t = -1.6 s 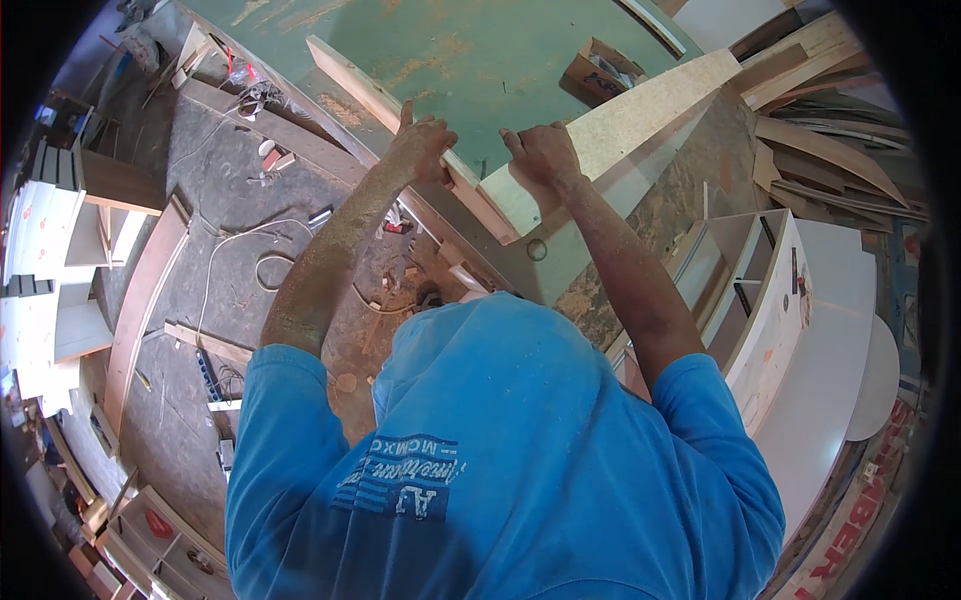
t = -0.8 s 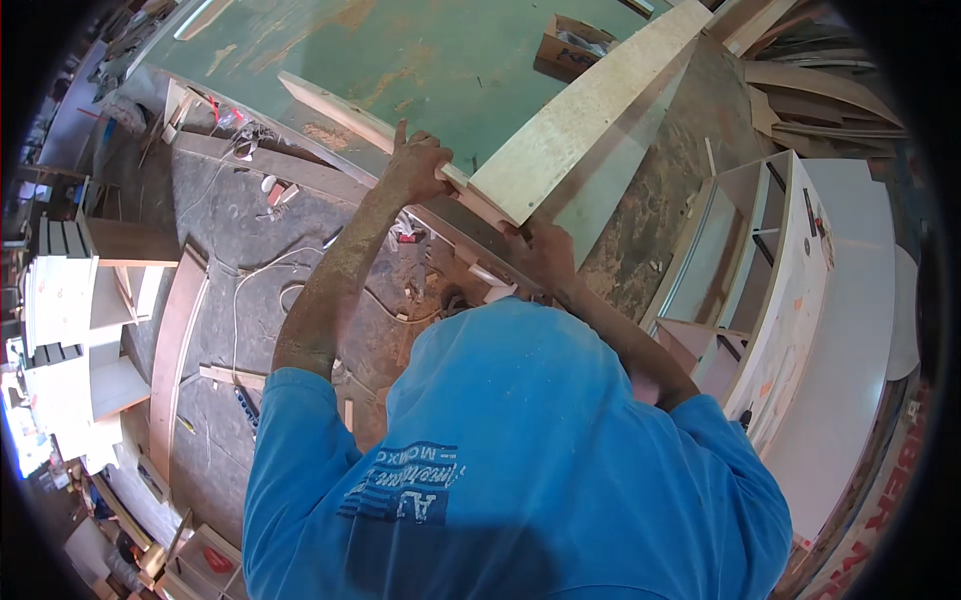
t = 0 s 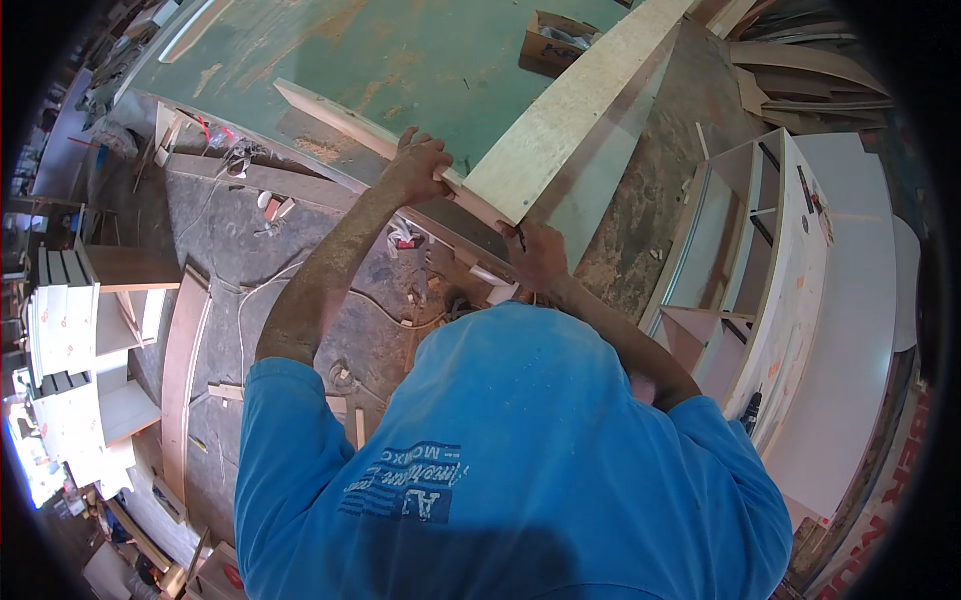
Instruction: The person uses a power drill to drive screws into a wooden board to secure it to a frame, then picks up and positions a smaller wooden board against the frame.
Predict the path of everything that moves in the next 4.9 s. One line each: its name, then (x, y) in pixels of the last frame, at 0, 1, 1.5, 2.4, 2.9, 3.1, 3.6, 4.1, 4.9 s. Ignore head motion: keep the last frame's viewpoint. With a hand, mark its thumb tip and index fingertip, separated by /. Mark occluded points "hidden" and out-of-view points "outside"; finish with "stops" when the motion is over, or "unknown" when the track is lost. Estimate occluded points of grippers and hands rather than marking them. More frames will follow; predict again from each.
blue cordless drill: (751, 411) (751, 411) (751, 411) (751, 411) (751, 411) (762, 420) (809, 429) (700, 366) (659, 355)
left hand: (447, 197)/(440, 173) (450, 198)/(454, 168) (442, 106)/(460, 90) (449, 91)/(445, 89) (439, 68)/(440, 63) (458, 153)/(457, 150) (490, 283)/(497, 284) (523, 269)/(524, 269) (526, 259)/(527, 258)
right hand: (503, 231)/(519, 239) (500, 232)/(512, 232) (587, 297)/(594, 296) (667, 442)/(662, 448) (718, 435)/(714, 434) (726, 417)/(724, 418) (756, 409)/(752, 395) (652, 357)/(644, 341) (612, 357)/(609, 340)

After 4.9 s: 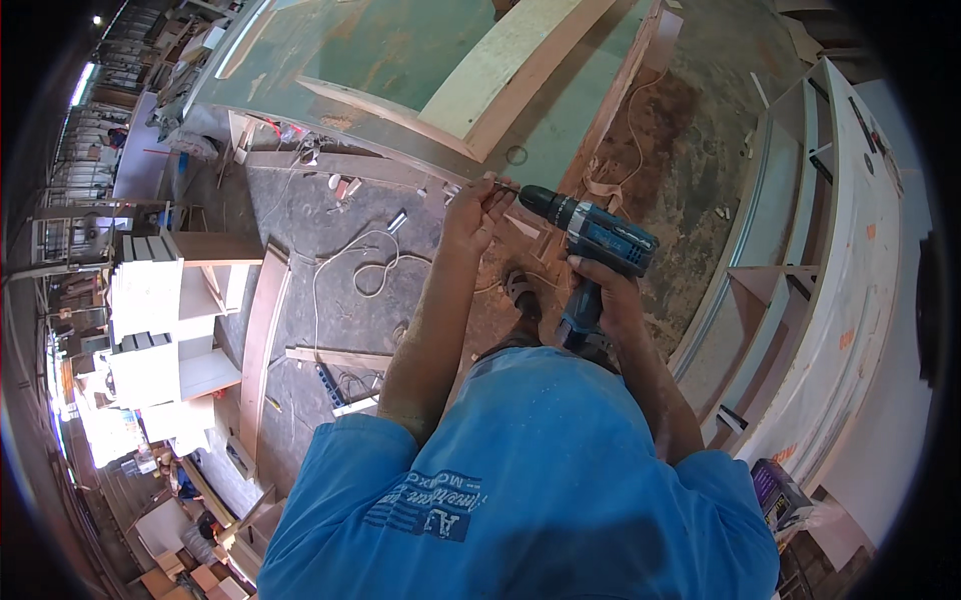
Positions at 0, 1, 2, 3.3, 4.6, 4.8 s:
blue cordless drill: (599, 238) (564, 205) (519, 177) (504, 166) (519, 164) (512, 162)
short wooden board: (384, 123) (384, 123) (403, 117) (405, 122) (470, 157) (473, 160)
small metal screw: (500, 183) (489, 161) (489, 150) stops
left hand: (488, 176)/(494, 177) (482, 151)/(489, 150) (422, 101)/(403, 112) (413, 108)/(396, 115) (427, 94)/(419, 95) (428, 94)/(419, 96)
right hand: (577, 265)/(577, 248) (535, 232)/(536, 222) (541, 231)/(540, 220) (539, 233)/(533, 229) (532, 233)/(528, 233) (531, 230)/(528, 230)

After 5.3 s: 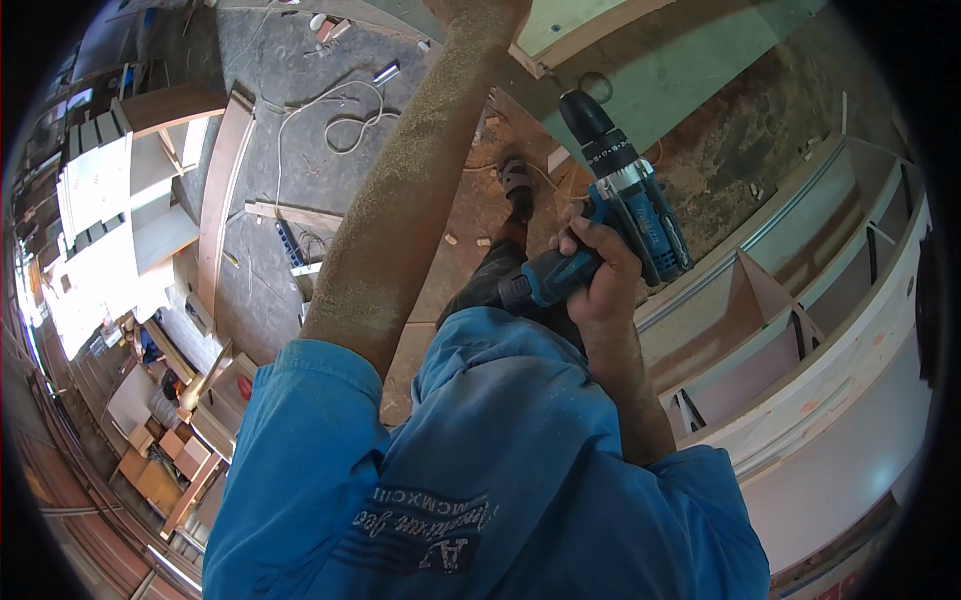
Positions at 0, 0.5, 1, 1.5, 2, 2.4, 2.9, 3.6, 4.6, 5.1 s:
blue cordless drill: (631, 206) (628, 202) (630, 200) (634, 193) (746, 293) (712, 322) (728, 285) (759, 280) (746, 283) (691, 384)
short wooden board: (524, 63) (528, 63) (533, 63) outside outside outside outside stops
left hand: outside outside outside outside (581, 93)/(532, 59) (591, 109)/(542, 69) outside unknown
right hand: (584, 217)/(575, 211) (581, 216)/(573, 207) (582, 212)/(573, 205) (589, 213)/(588, 198) (718, 298)/(726, 281) (690, 322)/(688, 315) (712, 283)/(717, 282) (745, 282)/(751, 281) (726, 287)/(734, 281) (669, 381)/(677, 379)

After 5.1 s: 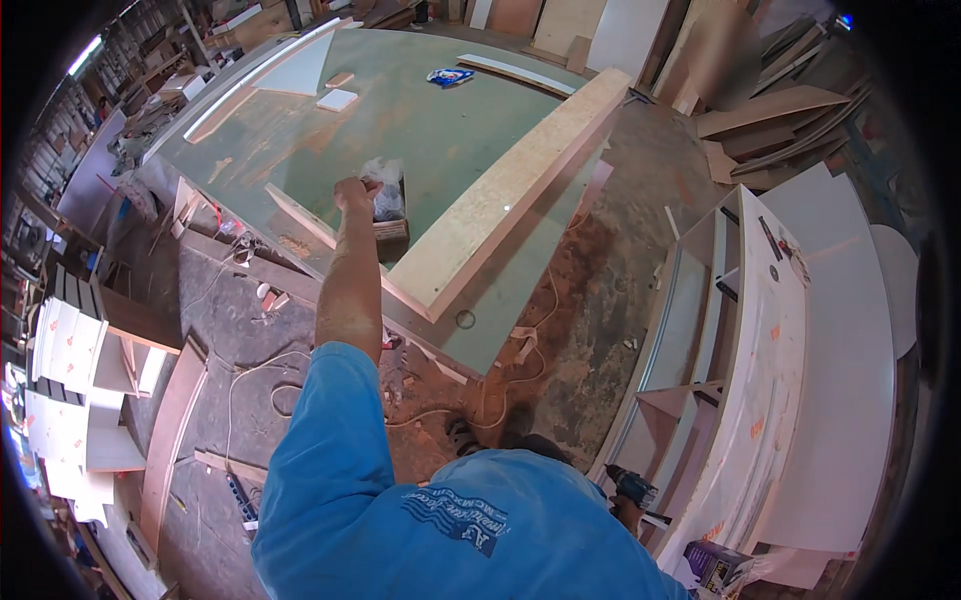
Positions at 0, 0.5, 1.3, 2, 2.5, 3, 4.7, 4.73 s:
blue cordless drill: (632, 487) (636, 491) (597, 483) (616, 465) (576, 388) (551, 393) (509, 373) (509, 373)
small metal screw: hidden hidden hidden hidden hidden (461, 350) (438, 325) (439, 325)
left hand: (362, 176)/(365, 176) (397, 184)/(392, 173) (395, 192)/(390, 189) (379, 145)/(371, 154) (401, 326)/(408, 323) (450, 340)/(451, 338) (436, 321)/(437, 316) (436, 321)/(437, 316)
right hand: (613, 497)/(619, 493) (618, 500)/(623, 496) (593, 483)/(600, 480) (596, 476)/(604, 473) (558, 412)/(559, 404) (531, 419)/(528, 407) (488, 390)/(485, 381) (489, 390)/(484, 381)

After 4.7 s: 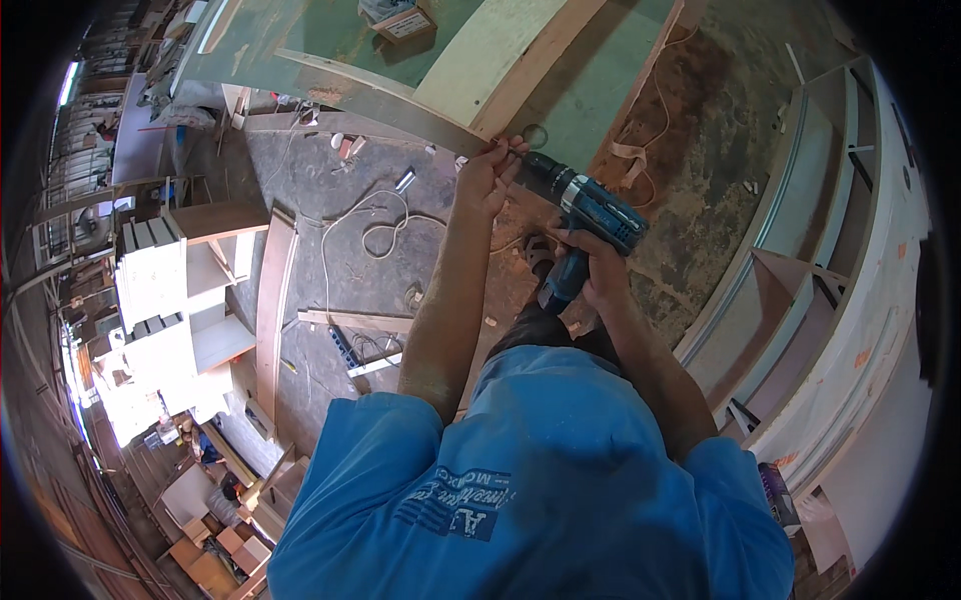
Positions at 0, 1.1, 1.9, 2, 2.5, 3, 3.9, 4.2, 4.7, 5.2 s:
short wooden board: (380, 97) (384, 95) (434, 96) (426, 111) (475, 105) (409, 93) (389, 92) (386, 95) (431, 114) (441, 118)
left hand: (502, 143)/(503, 136) (396, 69)/(391, 75) (396, 75)/(397, 85) (395, 74)/(394, 86) (405, 63)/(400, 76) (442, 122)/(463, 111) (405, 108)/(432, 107) (379, 66)/(374, 80) (383, 72)/(380, 75) (385, 72)/(380, 75)

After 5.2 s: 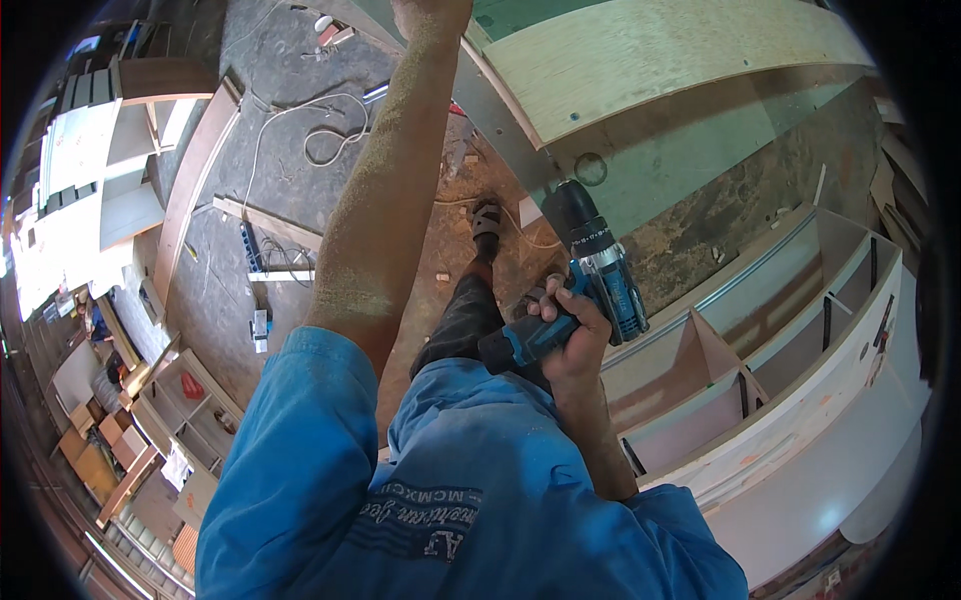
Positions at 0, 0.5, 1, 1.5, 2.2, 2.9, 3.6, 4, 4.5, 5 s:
blue cordless drill: (604, 280) (605, 279) (606, 279) (610, 275) (684, 342) (726, 357) (776, 285) (748, 322) (636, 402) (542, 444)
short wooden board: (473, 64) (482, 81) (489, 93) (496, 89) outside outside outside stops
left hand: outside outside outside outside outside (513, 10)/outside outside outside outside outside
right hand: (567, 289)/(558, 286) (567, 291)/(567, 259) (567, 289)/(569, 252) (570, 287)/(561, 278) (656, 348)/(663, 337) (691, 356)/(706, 332) (757, 283)/(759, 269) (729, 317)/(727, 308) (618, 393)/(623, 385) (526, 432)/(530, 423)

